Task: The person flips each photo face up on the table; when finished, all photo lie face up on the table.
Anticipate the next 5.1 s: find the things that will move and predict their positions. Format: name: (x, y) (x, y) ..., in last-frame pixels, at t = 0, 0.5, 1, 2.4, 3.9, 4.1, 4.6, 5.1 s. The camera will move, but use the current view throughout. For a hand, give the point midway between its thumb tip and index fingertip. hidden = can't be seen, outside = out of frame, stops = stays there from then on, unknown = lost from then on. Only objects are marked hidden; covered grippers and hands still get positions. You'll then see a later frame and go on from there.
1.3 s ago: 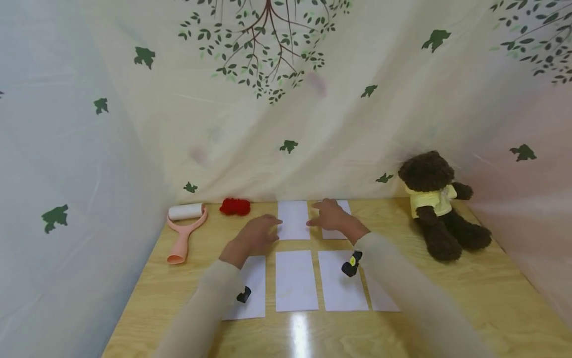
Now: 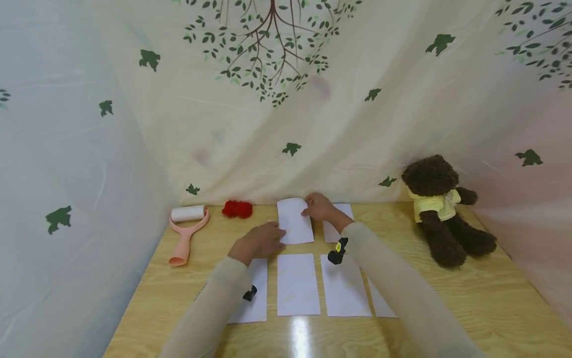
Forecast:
noodle bowl photo with white back: (339, 223) (339, 223) (339, 223) (339, 223) (340, 220) (342, 217) (344, 208) (339, 217)
left hand: (287, 240) (296, 233) (298, 210) (303, 233) (328, 240) (333, 241) (348, 225) (334, 223)
right hand: (304, 207) (304, 198) (297, 194) (342, 206) (349, 203) (351, 202) (349, 196) (340, 200)

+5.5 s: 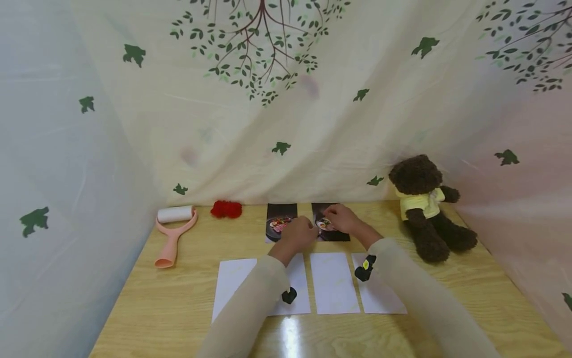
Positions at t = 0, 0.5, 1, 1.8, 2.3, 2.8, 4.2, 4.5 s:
left hand: (315, 234) (275, 241) (234, 280) (222, 298) (225, 294) (248, 270) (236, 276) (271, 287)
right hand: (325, 213) (307, 230) (271, 263) (253, 264) (251, 258) (246, 245) (287, 254) (300, 266)

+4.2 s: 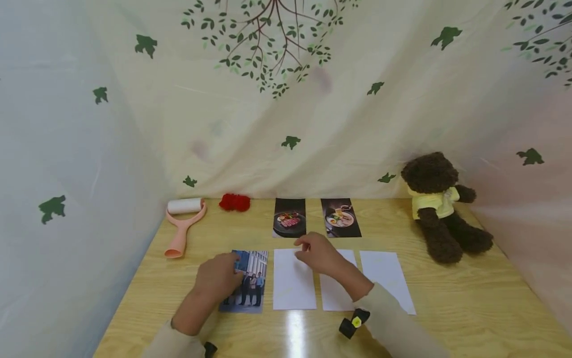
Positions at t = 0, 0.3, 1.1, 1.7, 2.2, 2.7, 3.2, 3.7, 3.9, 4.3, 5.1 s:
left hand: (243, 270) (278, 282) (281, 285) (295, 277) (299, 267) (280, 274) (289, 271) (289, 268) (311, 278) (327, 294) (329, 295)
right hand: (294, 249) (308, 262) (305, 256) (305, 241) (301, 236) (296, 250) (303, 247) (349, 255) (349, 261) (348, 260) (349, 249)

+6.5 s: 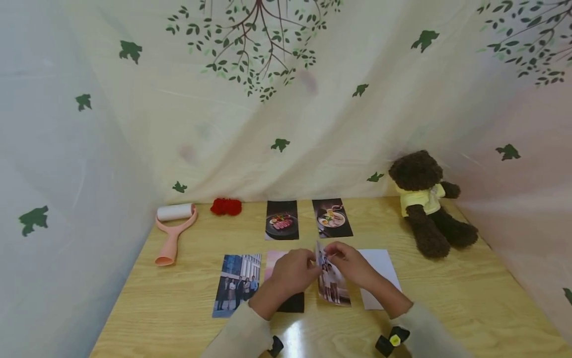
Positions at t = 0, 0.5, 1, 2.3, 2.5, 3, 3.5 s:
left hand: (319, 268) (318, 268) (346, 275) (366, 300) (365, 301) (372, 294) unknown
right hand: (328, 254) (330, 258) (371, 252) (383, 257) (385, 254) (392, 246) unknown

